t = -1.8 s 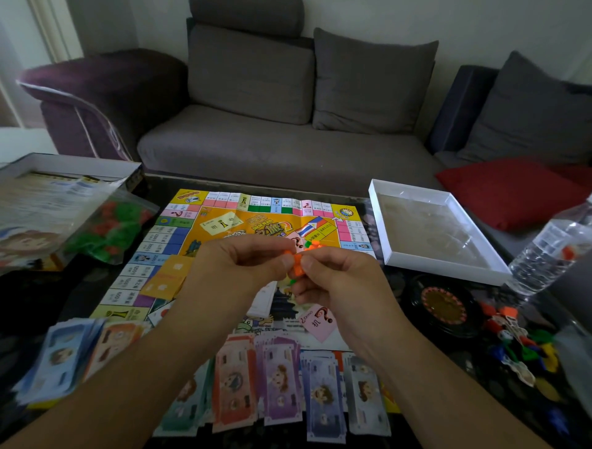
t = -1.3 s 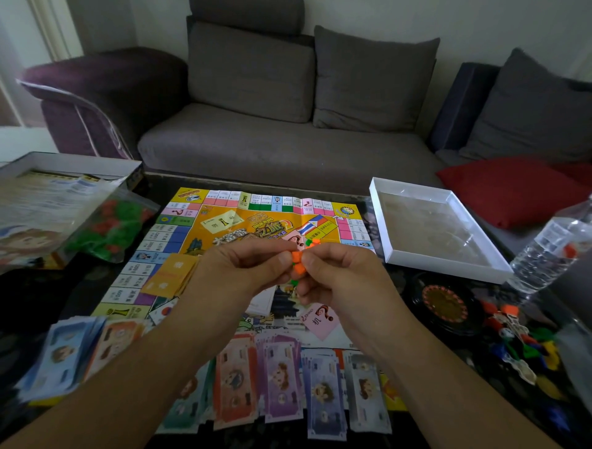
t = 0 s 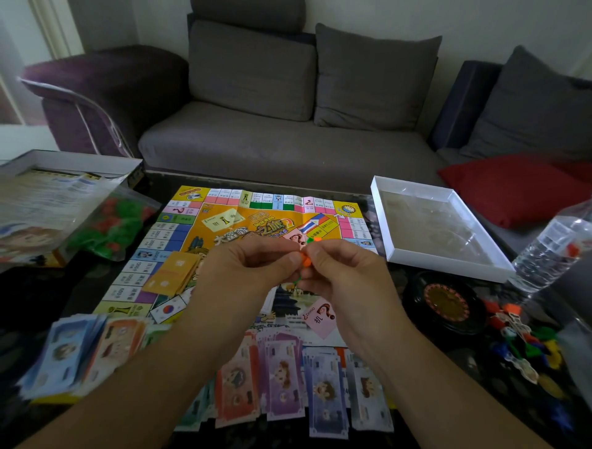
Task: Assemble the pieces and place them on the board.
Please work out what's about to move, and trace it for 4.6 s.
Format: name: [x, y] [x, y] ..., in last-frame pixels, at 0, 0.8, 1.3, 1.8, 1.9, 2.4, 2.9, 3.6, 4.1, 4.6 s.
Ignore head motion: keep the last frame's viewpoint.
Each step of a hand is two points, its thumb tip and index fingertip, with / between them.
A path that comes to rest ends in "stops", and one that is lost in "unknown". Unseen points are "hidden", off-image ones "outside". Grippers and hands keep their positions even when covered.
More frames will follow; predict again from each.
stack of orange plastic game pieces: [304, 259] [302, 264] [300, 262] [297, 269] [294, 266] [297, 253] [300, 256] [302, 255] [296, 260] [294, 257]
left hand: [293, 260]/[298, 247] [295, 263]/[302, 247] [297, 267]/[296, 249] [299, 275]/[300, 257] [297, 273]/[299, 255] [295, 276]/[303, 241] [292, 266]/[302, 242] [290, 270]/[302, 242] [286, 254]/[298, 262] [293, 255]/[312, 268]
right hand: [312, 252]/[303, 252] [306, 251]/[303, 252] [305, 254]/[304, 253] [303, 259]/[303, 264] [301, 257]/[301, 263] [289, 259]/[297, 244] [290, 262]/[299, 247] [293, 254]/[284, 259] [293, 260]/[291, 249] [300, 256]/[293, 243]

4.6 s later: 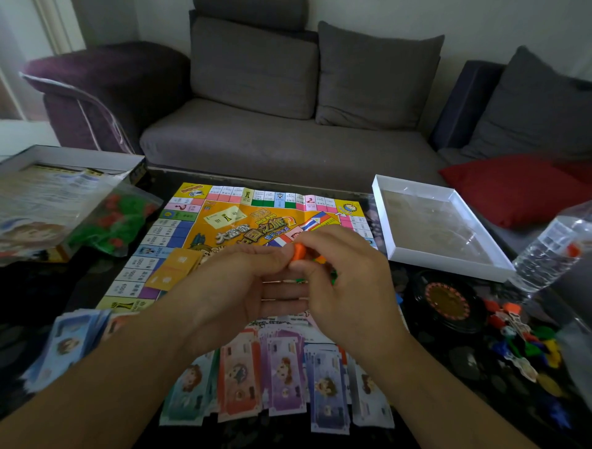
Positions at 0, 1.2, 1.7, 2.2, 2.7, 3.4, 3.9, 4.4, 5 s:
stack of orange plastic game pieces: [297, 254] [290, 257] [292, 255] [299, 258] [264, 263] [264, 266] [285, 257] [288, 245] [285, 249]
small orange plastic game piece: hidden hidden hidden hidden [328, 250] [320, 250] [311, 239] [292, 240] [289, 241]
left hand: [297, 252]/[315, 265] [294, 245]/[307, 258] [293, 249]/[313, 259] [299, 254]/[316, 264] [274, 251]/[277, 253] [271, 259]/[280, 261] [282, 265]/[291, 252] [289, 252]/[302, 242] [287, 247]/[302, 244]
right hand: [303, 253]/[297, 240] [286, 259]/[285, 251] [295, 259]/[281, 249] [305, 260]/[292, 255] [366, 264]/[352, 245] [321, 254]/[318, 251] [318, 238]/[320, 233] [299, 252]/[301, 242] [294, 254]/[297, 246]

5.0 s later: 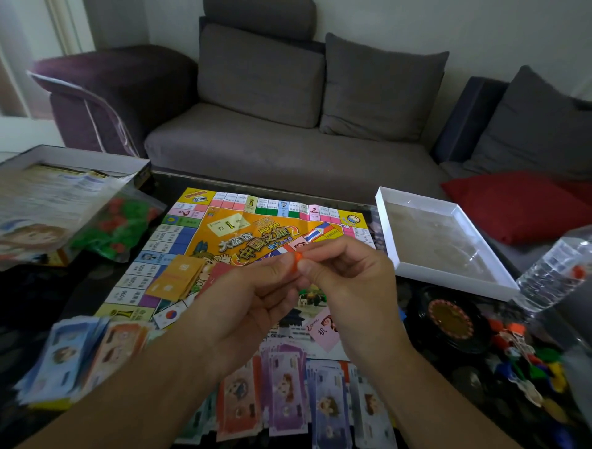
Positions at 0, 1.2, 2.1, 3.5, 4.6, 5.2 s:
stack of orange plastic game pieces: [292, 263] [287, 282] [258, 275] [290, 258] [297, 264] [286, 254]
small orange plastic game piece: [298, 256] [292, 282] hidden hidden hidden hidden
small orange plastic game piece: hidden hidden [342, 269] [296, 256] [302, 260] [303, 251]
left hand: [295, 262]/[310, 259] [287, 294]/[294, 283] [274, 270]/[275, 268] [286, 252]/[294, 258] [292, 256]/[305, 265] [290, 260]/[294, 250]
right hand: [301, 268]/[305, 261] [297, 291]/[299, 291] [334, 270]/[332, 264] [296, 257]/[299, 248] [302, 261]/[304, 255] [310, 255]/[306, 248]

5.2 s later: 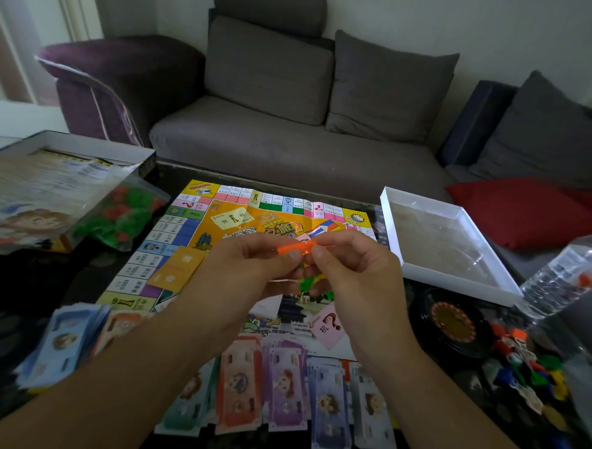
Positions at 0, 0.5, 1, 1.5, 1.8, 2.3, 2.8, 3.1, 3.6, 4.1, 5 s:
stack of orange plastic game pieces: [292, 249] [296, 249] [293, 250] [289, 256] [271, 266] [259, 260] [260, 263] [274, 269] [264, 254] [278, 259] [282, 260]
small orange plastic game piece: [310, 246] [314, 249] [309, 251] [302, 257] hidden hidden hidden hidden hidden hidden hidden
small orange plastic game piece: hidden hidden hidden hidden [324, 252] [325, 247] [329, 251] [304, 251] [307, 255] [313, 253] [302, 255]
left hand: [296, 255]/[300, 245] [295, 256]/[303, 244] [293, 256]/[301, 243] [294, 259]/[304, 258] [270, 265]/[279, 261] [264, 252]/[274, 252] [268, 253]/[276, 254] [293, 244]/[296, 259] [291, 257]/[292, 256] [311, 254]/[312, 265] [307, 260]/[301, 270]
right hand: [317, 251]/[313, 244] [308, 261]/[317, 249] [313, 261]/[315, 250] [305, 264]/[309, 258] [337, 258]/[325, 252] [330, 255]/[317, 240] [327, 251]/[323, 246] [303, 259]/[299, 246] [305, 265]/[302, 247] [323, 255]/[311, 248] [307, 268]/[300, 256]

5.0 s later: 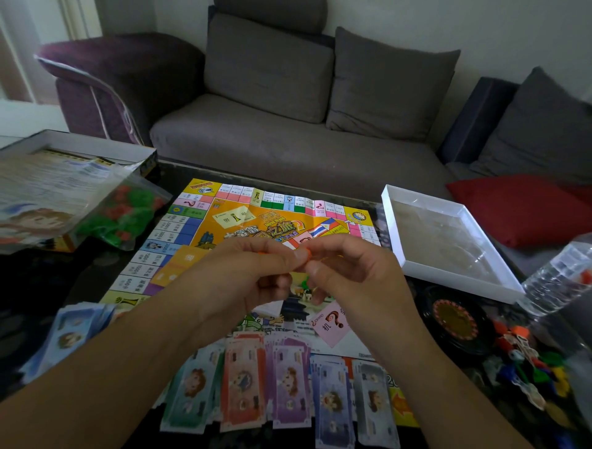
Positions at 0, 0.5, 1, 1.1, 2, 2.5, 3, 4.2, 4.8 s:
stack of orange plastic game pieces: [286, 258] [289, 262] [279, 260] [280, 262] [266, 265] [258, 256] [263, 260] [277, 267] [279, 263]
small orange plastic game piece: hidden hidden hidden hidden [318, 252] [310, 249] [310, 252] [300, 261] [306, 264]
left hand: [310, 259]/[305, 268] [306, 259]/[310, 266] [307, 265]/[309, 267] [307, 267]/[310, 269] [287, 250]/[286, 260] [277, 240]/[277, 248] [283, 245]/[282, 252] [288, 257]/[309, 257] [301, 263]/[310, 260]
right hand: [310, 266]/[303, 254] [310, 269]/[310, 256] [308, 270]/[312, 258] [308, 273]/[312, 261] [336, 256]/[326, 249] [312, 255]/[304, 246] [313, 260]/[305, 252] [301, 265]/[305, 260] [301, 273]/[309, 272]

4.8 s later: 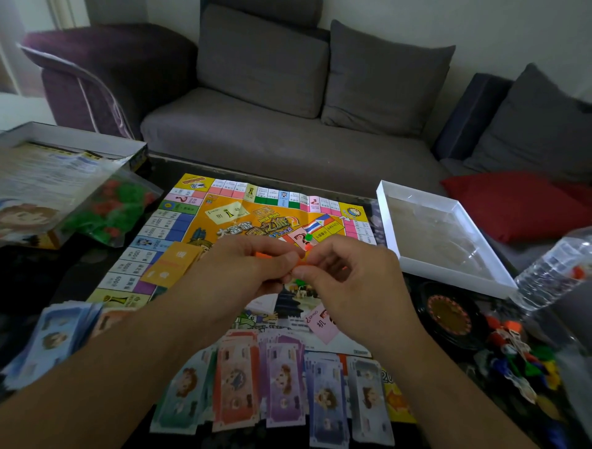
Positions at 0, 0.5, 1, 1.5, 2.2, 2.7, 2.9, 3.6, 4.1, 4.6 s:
stack of orange plastic game pieces: [273, 259] [268, 267] [264, 272] [274, 264] [283, 259] [285, 260] [284, 260] [266, 282] [243, 247] [227, 232]
small orange plastic game piece: [300, 260] [302, 260] [304, 259] [306, 259] [305, 260] [305, 262] [304, 262] [290, 270] hidden hidden
left hand: [295, 259]/[305, 257] [294, 280]/[303, 279] [287, 287]/[299, 288] [281, 266]/[302, 262] [290, 256]/[299, 261] [291, 258]/[298, 258] [290, 259]/[297, 259] [299, 256]/[297, 280] [260, 234]/[260, 246] [236, 222]/[235, 226]
right hand: [295, 270]/[303, 268] [284, 288]/[281, 270] [287, 284]/[283, 285] [308, 264]/[295, 253] [316, 263]/[313, 259] [316, 262]/[314, 258] [312, 263]/[312, 260] [284, 277]/[282, 248] [330, 256]/[322, 249] [288, 241]/[292, 242]

